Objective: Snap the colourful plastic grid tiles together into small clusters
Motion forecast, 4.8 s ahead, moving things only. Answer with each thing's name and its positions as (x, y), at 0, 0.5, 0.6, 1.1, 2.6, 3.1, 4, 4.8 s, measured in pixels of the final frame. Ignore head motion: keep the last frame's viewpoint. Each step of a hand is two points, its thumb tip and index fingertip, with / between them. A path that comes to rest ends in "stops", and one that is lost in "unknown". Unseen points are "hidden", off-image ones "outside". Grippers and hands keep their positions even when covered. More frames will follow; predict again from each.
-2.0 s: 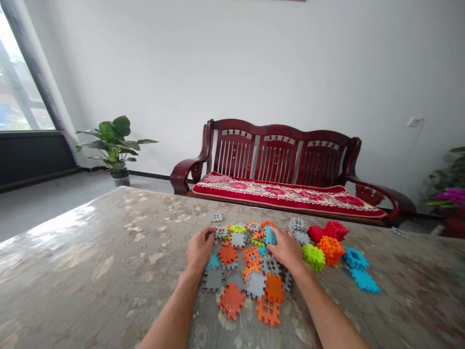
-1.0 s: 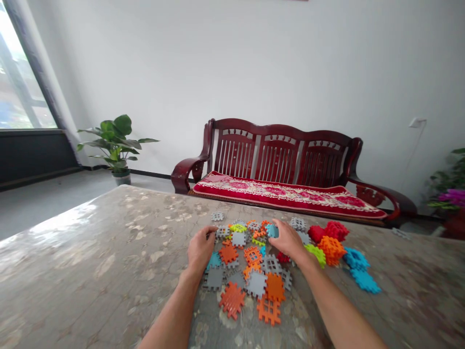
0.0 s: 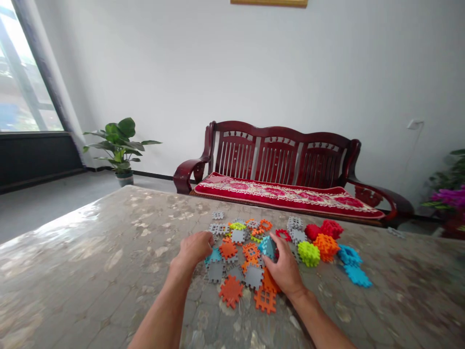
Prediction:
light blue tile: (267, 247) (268, 246) (267, 247) (267, 247) (267, 247) (267, 246) (264, 247) (248, 250)
light blue tile: (214, 256) (217, 255) (217, 254) (209, 263) (226, 241) stops
left hand: (207, 248)/(212, 246) (209, 248)/(214, 248) (208, 249)/(214, 247) (204, 256)/(211, 252) (206, 228)/(209, 226) (203, 231)/(205, 229) stops
right hand: (268, 254)/(270, 234) (269, 254)/(271, 234) (269, 254)/(270, 234) (268, 255)/(269, 235) (268, 255)/(269, 235) (269, 255)/(269, 235) (272, 248)/(269, 238) (264, 254)/(259, 244)

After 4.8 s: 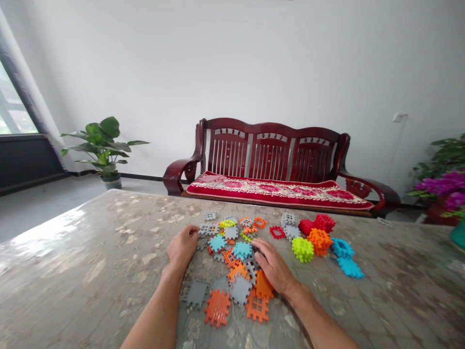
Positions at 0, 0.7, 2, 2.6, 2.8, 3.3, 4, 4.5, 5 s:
red ring tile: (277, 232) (277, 231) (267, 243) (266, 241) (267, 241) (267, 238) (323, 209) (325, 215) hidden
right hand: (257, 254)/(252, 243) (264, 244)/(263, 235) (275, 236)/(270, 228) (273, 247)/(266, 232) (271, 248)/(266, 232) (270, 243)/(266, 227) (325, 215)/(319, 201) (330, 221)/(319, 205) (308, 230)/(303, 213)

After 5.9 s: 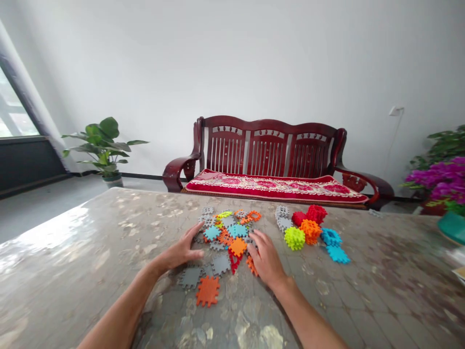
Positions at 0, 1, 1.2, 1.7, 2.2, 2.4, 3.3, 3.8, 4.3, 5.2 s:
light blue tile: (237, 231) (237, 231) (237, 231) (253, 226) (256, 230) stops
light blue tile: (211, 233) (224, 227) (224, 227) (238, 230) (242, 233) stops
orange solid tile: (252, 265) (260, 263) (261, 263) (267, 266) stops
grey solid tile: (191, 276) (220, 268) stops
light grey solid tile: (221, 264) (221, 264) (221, 264) (221, 264) (254, 261) (254, 262) (248, 263) stops
bright orange tile: (238, 246) (251, 241) (250, 239) (261, 242) (266, 246) (266, 246) (260, 246) stops
left hand: (204, 254)/(204, 224) (213, 224)/(208, 213) (214, 220)/(210, 211) (234, 226)/(230, 216) (231, 233)/(230, 222) (229, 232)/(229, 223) (223, 227)/(225, 222) (223, 230)/(225, 224) (216, 230)/(222, 224) (226, 234)/(226, 224)
right hand: (251, 245)/(247, 235) (263, 239)/(258, 234) (265, 238)/(259, 234) (273, 237)/(265, 235) (271, 239)/(264, 238) (273, 237)/(266, 237) (277, 234)/(268, 238) (275, 234)/(267, 238) (276, 235)/(267, 238) (271, 237)/(265, 237)

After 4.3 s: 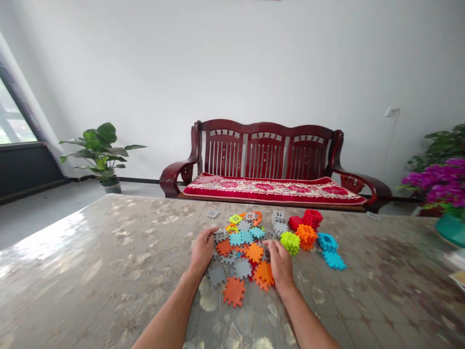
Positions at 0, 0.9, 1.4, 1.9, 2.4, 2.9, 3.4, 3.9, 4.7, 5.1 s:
grey grid tile: hidden hidden (221, 236) (220, 235) (222, 237) (259, 251) (307, 260) (309, 260) stops
left hand: (211, 236)/(218, 231) (221, 240)/(221, 230) (221, 241)/(220, 228) (223, 244)/(220, 228) (225, 243)/(221, 224) (255, 260)/(256, 234) (195, 240)/(193, 230) (199, 240)/(201, 235) (202, 242)/(206, 237) (214, 245)/(215, 243)
right hand: (271, 241)/(263, 244) (266, 243)/(260, 243) (264, 244)/(259, 244) (265, 243)/(259, 244) (265, 244)/(259, 243) (265, 250)/(265, 238) (315, 256)/(311, 249) (307, 261)/(311, 251) (311, 255)/(308, 248) (283, 260)/(278, 257)

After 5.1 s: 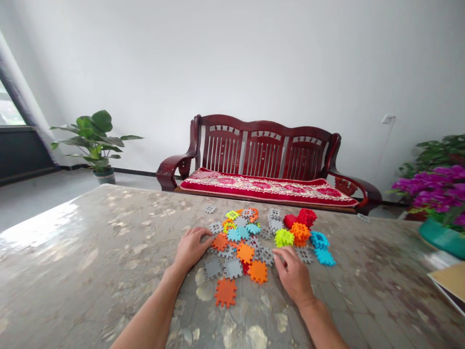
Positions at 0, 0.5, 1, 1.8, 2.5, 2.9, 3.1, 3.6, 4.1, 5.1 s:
dark orange solid tile: (220, 241) (220, 240) (215, 236) (214, 237) (210, 227) (209, 227) hidden hidden hidden hidden
left hand: (211, 239)/(211, 237) (217, 247)/(215, 238) (212, 239)/(208, 239) (217, 245)/(217, 241) (219, 250)/(217, 233) (218, 253)/(213, 237) (217, 248)/(214, 236) (221, 241)/(222, 238) (213, 237)/(216, 233) (216, 228)/(216, 236)
right hand: (277, 256)/(272, 252) (274, 260)/(268, 257) (276, 259)/(268, 256) (277, 258)/(269, 256) (276, 257)/(270, 256) (276, 257)/(270, 256) (276, 257)/(270, 256) (270, 257)/(262, 249) (240, 249)/(226, 243) (224, 238)/(224, 220)

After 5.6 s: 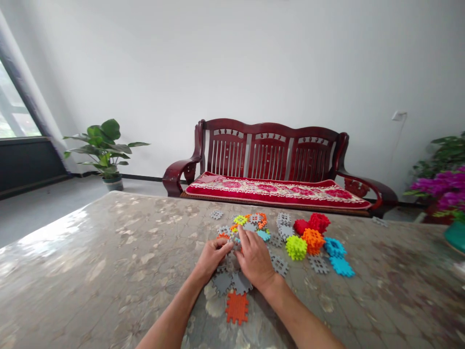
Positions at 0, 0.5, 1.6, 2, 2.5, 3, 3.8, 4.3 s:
grey grid tile: (235, 240) (265, 228) (285, 218) (285, 218) (285, 218) (285, 218) hidden hidden
grey grid tile: hidden hidden (264, 252) (264, 252) (264, 252) (263, 252) (282, 224) (286, 218)
left hand: (233, 243)/(228, 254) (227, 238)/(229, 238) (225, 242)/(228, 239) (222, 246)/(227, 236) (222, 246)/(228, 237) (223, 247)/(229, 240) stops
right hand: (238, 250)/(236, 227) (268, 232)/(264, 214) (289, 218)/(283, 209) (284, 268)/(273, 252) (268, 265)/(263, 261) (272, 260)/(267, 241) (283, 231)/(287, 218) (291, 216)/(296, 208)

